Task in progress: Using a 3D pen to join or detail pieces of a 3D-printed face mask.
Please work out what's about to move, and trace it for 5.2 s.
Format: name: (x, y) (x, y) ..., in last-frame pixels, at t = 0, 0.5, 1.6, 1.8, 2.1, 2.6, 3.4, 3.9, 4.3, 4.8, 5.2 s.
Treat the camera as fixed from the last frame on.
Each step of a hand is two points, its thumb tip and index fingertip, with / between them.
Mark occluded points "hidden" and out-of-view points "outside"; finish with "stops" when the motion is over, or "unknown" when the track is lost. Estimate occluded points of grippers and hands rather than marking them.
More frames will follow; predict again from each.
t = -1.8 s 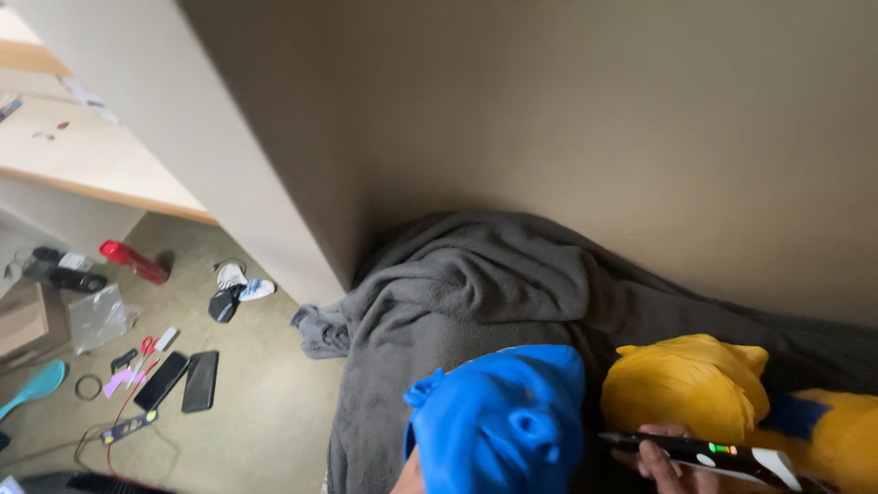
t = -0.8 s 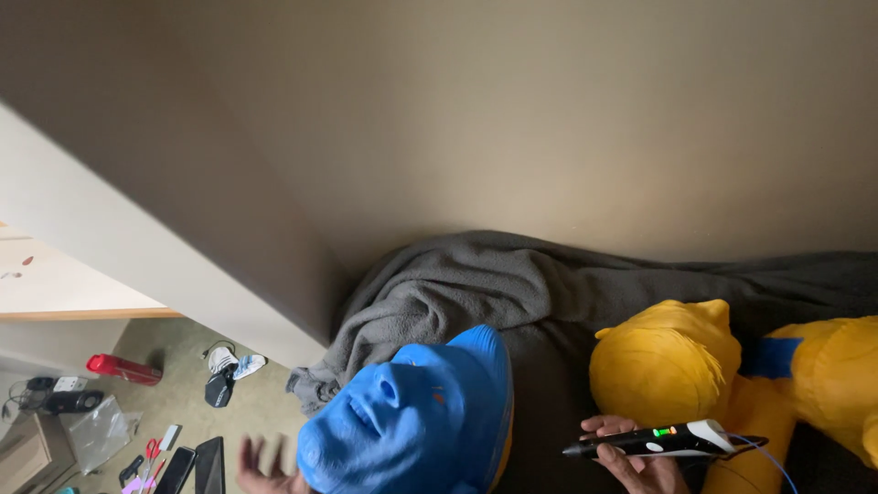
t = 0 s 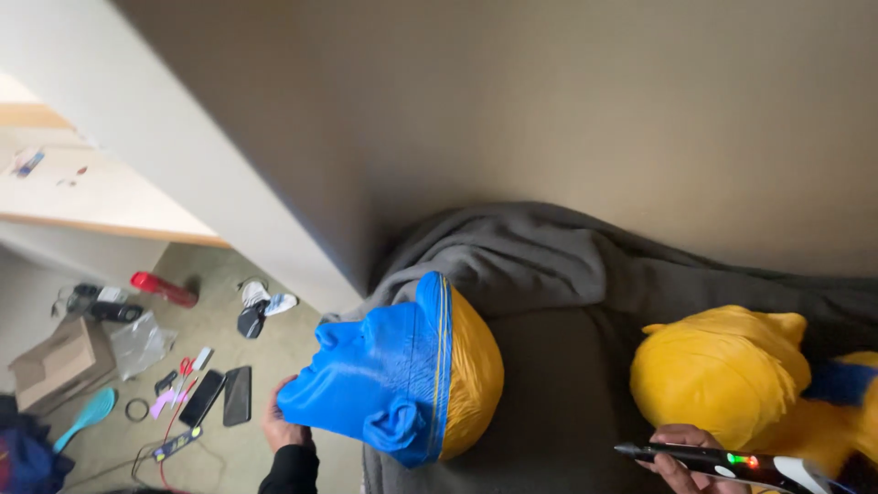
blue and yellow 3D-printed head mask: (405, 375) (425, 386) (421, 394) (421, 396) (422, 393) (422, 390) (421, 388) (420, 386) stops
black and white 3D pen: (724, 464) (606, 374) (484, 296) (486, 298) (491, 302) (496, 308) (501, 318) (505, 322) (508, 327) (513, 332) (513, 338)
left hand: (296, 390)/(292, 376) (316, 411)/(306, 398) (315, 414)/(305, 399) (313, 415)/(303, 400) (311, 413)/(303, 400) (315, 410)/(304, 396) (312, 408)/(306, 394) (317, 405)/(307, 391) (317, 404)/(308, 388) stops
right hand: (659, 463)/(665, 440) (551, 388)/(548, 370) (442, 315)/(451, 307) (444, 318)/(452, 310) (448, 322)/(456, 313) (453, 327)/(461, 319) (455, 337)/(464, 327) (457, 339)/(466, 329) (461, 343)/(469, 334) (464, 349)/(472, 338) (464, 354)/(473, 342)

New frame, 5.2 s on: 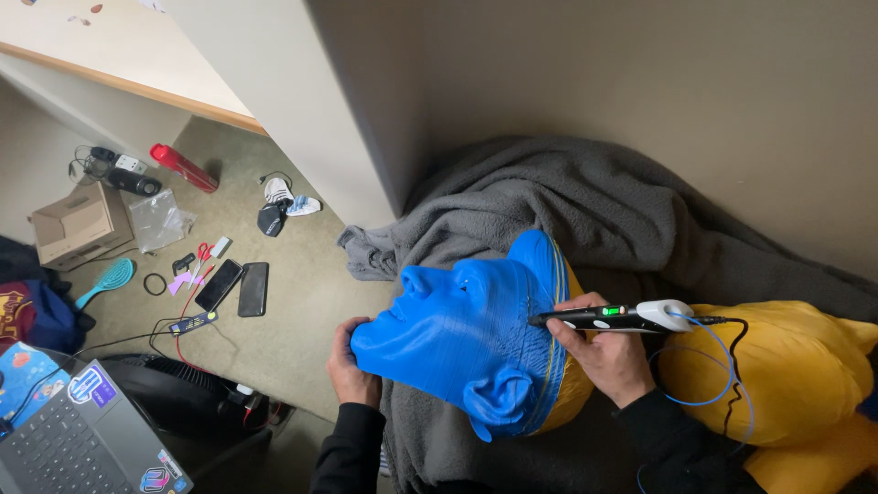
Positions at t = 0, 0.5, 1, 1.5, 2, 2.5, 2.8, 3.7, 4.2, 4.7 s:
blue and yellow 3D-printed head mask: (483, 338) (484, 337) (485, 336) (486, 333) (486, 332) (486, 333) (487, 333) (483, 316) (481, 324) (484, 326)
black and white 3D pen: (612, 318) (612, 326) (612, 334) (612, 342) (610, 347) (609, 351) (615, 344) (608, 326) (609, 346) (585, 335)
left hand: (371, 337)/(366, 322) (372, 336)/(366, 320) (372, 335)/(367, 318) (372, 332)/(367, 316) (374, 331)/(367, 314) (374, 330)/(368, 314) (376, 331)/(370, 316) (459, 342)/(464, 331) (472, 344)/(467, 327) (493, 358)/(462, 326)
right hand: (550, 325)/(560, 313) (551, 332)/(560, 320) (552, 341)/(561, 329) (552, 350)/(560, 336) (551, 358)/(558, 345) (550, 363)/(557, 350) (554, 351)/(562, 339) (551, 330)/(553, 313) (547, 346)/(553, 341) (524, 339)/(534, 329)

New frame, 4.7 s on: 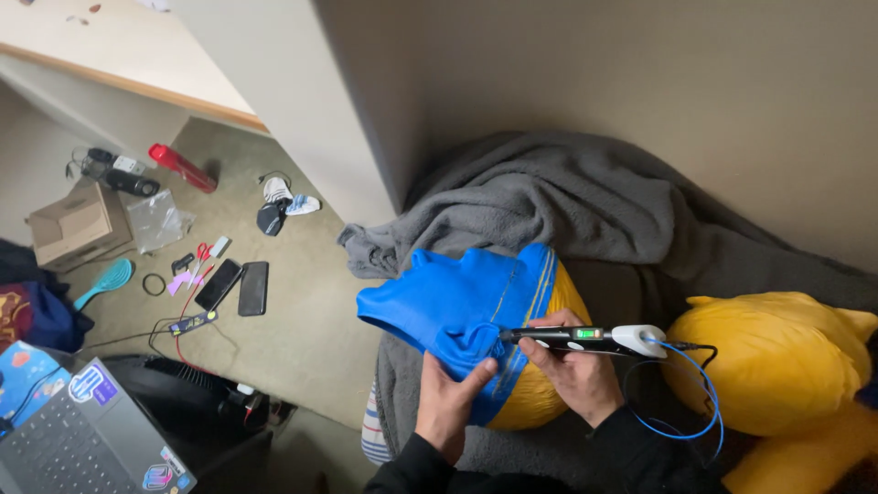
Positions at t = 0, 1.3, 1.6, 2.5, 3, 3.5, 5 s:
blue and yellow 3D-printed head mask: (483, 329) (486, 319) (482, 315) (496, 317) (479, 323) (494, 320) (463, 322)
black and white 3D pen: (584, 339) (583, 339) (578, 324) (583, 325) (575, 331) (576, 329) (557, 332)
left hand: (492, 362)/(461, 330) (499, 349)/(427, 326) (501, 341)/(459, 320) (500, 338)/(467, 317) (494, 345)/(453, 323) (498, 352)/(465, 324) (467, 354)/(441, 326)
right hand: (523, 343)/(533, 333) (520, 341)/(533, 330) (518, 328)/(532, 318) (519, 334)/(533, 322) (511, 333)/(526, 321) (515, 337)/(529, 326) (495, 346)/(508, 330)

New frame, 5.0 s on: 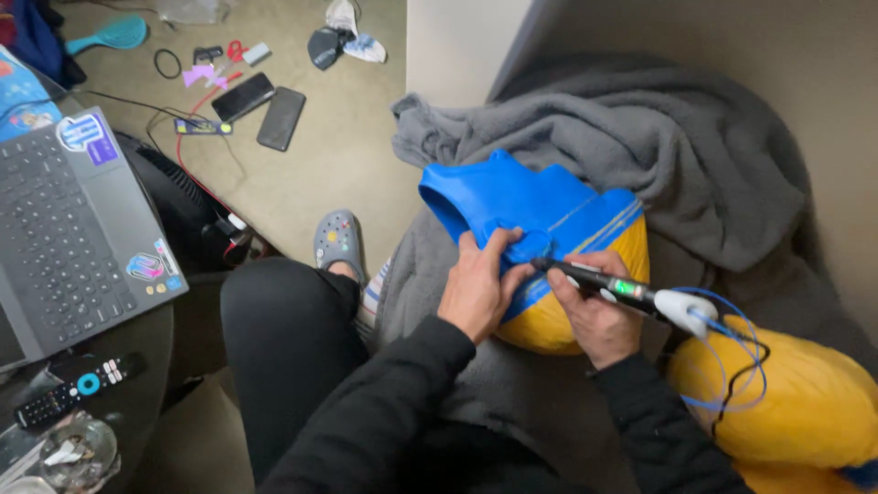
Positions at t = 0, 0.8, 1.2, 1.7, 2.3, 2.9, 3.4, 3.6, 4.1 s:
black and white 3D pen: (626, 292) (636, 293) (632, 294) (631, 295) (635, 298) (642, 291) (643, 289) stops
left hand: (530, 273)/(516, 236) (537, 273)/(513, 234) (544, 272)/(516, 238) (544, 272)/(519, 238) (543, 275)/(525, 236) (550, 271)/(522, 234) (553, 272)/(521, 233) (554, 273)/(520, 233) (545, 274)/(524, 233)
right hand: (554, 279)/(573, 271) (563, 272)/(585, 265) (565, 270)/(584, 265) (564, 274)/(582, 268) (565, 277)/(583, 272) (573, 267)/(593, 264) stops

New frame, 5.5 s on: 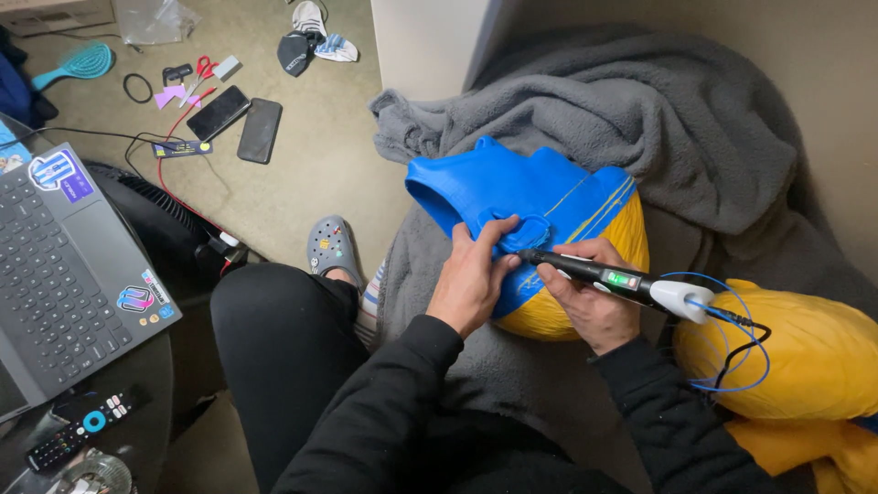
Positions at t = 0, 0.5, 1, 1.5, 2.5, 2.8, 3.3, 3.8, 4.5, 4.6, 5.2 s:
black and white 3D pen: (617, 280) (624, 277) (627, 271) (637, 270) (629, 273) (629, 273) (639, 272) (631, 273) (637, 269) (637, 267) (625, 269)
left hand: (514, 260)/(511, 219) (517, 256)/(512, 219) (520, 255)/(508, 226) (531, 263)/(507, 227) stops
right hand: (541, 269)/(562, 255) (549, 269)/(569, 256) (552, 259)/(572, 250) (560, 254)/(583, 246) (551, 263)/(571, 255) (553, 261)/(572, 252) (561, 254)/(582, 245) (553, 259)/(575, 250) (560, 250)/(583, 243) (560, 251)/(582, 243) (550, 259)/(570, 249)

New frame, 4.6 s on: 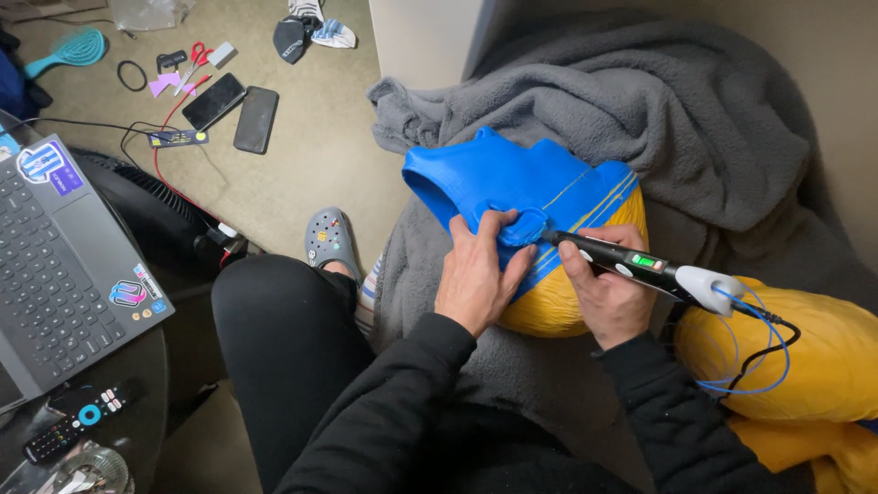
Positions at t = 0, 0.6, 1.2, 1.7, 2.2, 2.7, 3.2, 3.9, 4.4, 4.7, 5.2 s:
left hand: (533, 253)/(508, 213) (531, 254)/(507, 212) (528, 241)/(507, 213) (535, 256)/(508, 211) (533, 249)/(506, 214) (516, 244)/(508, 216) (518, 243)/(516, 214) (527, 239)/(511, 234) (530, 233)/(515, 237) (530, 235)/(513, 236) (537, 236)/(513, 236)

